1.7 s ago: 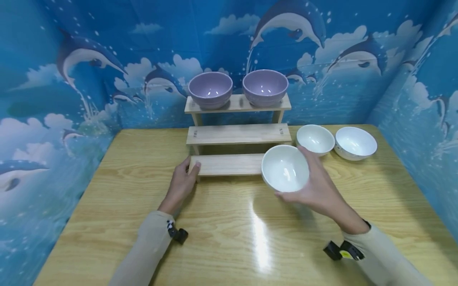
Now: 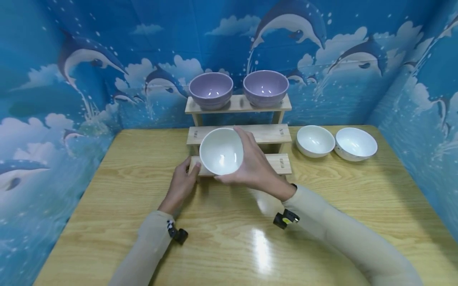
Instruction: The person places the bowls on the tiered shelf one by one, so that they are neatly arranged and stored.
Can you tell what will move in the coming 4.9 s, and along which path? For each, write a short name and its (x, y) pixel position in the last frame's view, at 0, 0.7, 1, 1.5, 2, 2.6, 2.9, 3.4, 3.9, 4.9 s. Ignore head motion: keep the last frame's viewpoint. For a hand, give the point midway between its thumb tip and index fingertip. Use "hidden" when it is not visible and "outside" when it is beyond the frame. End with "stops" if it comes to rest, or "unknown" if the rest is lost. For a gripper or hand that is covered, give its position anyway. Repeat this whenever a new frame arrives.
white ceramic bowl: (222, 152) (219, 137) (219, 133) (217, 130) stops
right hand: (223, 152) (222, 136) (221, 132) (217, 129) (218, 126) (217, 126) (218, 126) (225, 127) (238, 133) (294, 138)

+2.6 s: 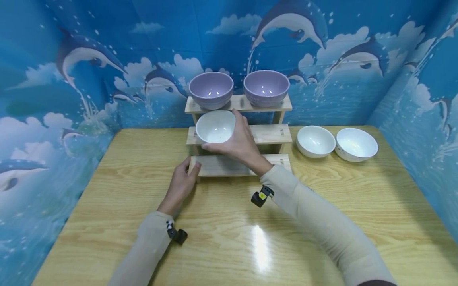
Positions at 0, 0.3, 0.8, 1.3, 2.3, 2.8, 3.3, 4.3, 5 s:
right hand: (217, 126) (218, 126) (225, 127) (238, 134) (295, 138) (328, 136) (353, 136) (370, 139) (365, 140)

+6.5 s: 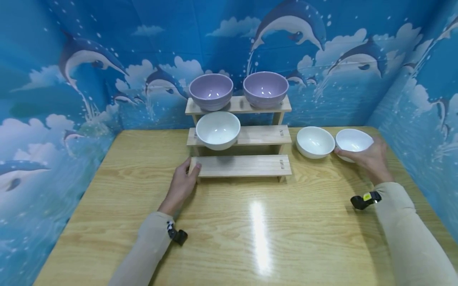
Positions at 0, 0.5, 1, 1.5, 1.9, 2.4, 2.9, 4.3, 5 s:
white patterned bowl: (354, 145) (356, 146) (361, 144) (365, 142) (368, 141) (366, 140) (359, 137) (314, 139) (289, 139)

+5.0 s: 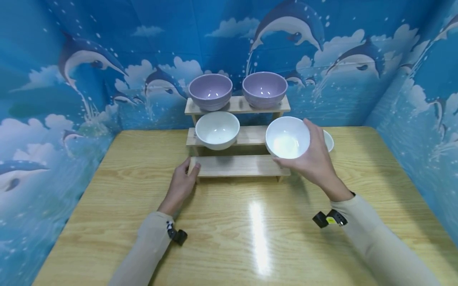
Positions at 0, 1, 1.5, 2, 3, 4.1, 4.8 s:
white patterned bowl: (288, 138) (268, 133) (265, 132) stops
right hand: (290, 138) (270, 131) (267, 128) (264, 126) (264, 126) (286, 127) (309, 125)

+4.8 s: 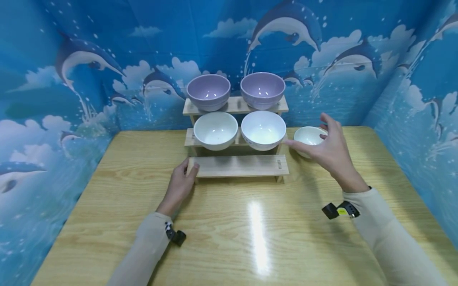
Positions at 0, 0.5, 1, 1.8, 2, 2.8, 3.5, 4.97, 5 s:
white ceramic bowl: (312, 141) (312, 141) (312, 141) (312, 141) (312, 141) (310, 141) (310, 141) (325, 157) (324, 158)
right hand: (307, 125) (317, 126) (321, 131) (319, 138) (317, 138) (313, 139) (312, 140) (326, 158) (326, 158)

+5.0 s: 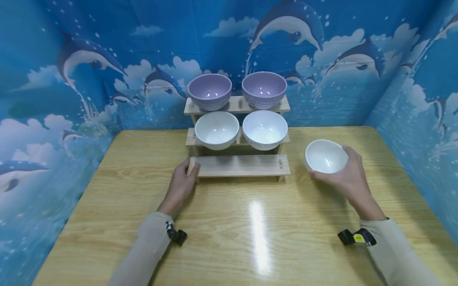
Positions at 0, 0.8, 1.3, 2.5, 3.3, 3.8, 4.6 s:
white ceramic bowl: (326, 158) (306, 170) (290, 176) (250, 190) (241, 183) (240, 178) (238, 172)
right hand: (327, 158) (308, 170) (291, 177) (253, 190) (244, 184) (243, 178) (241, 172)

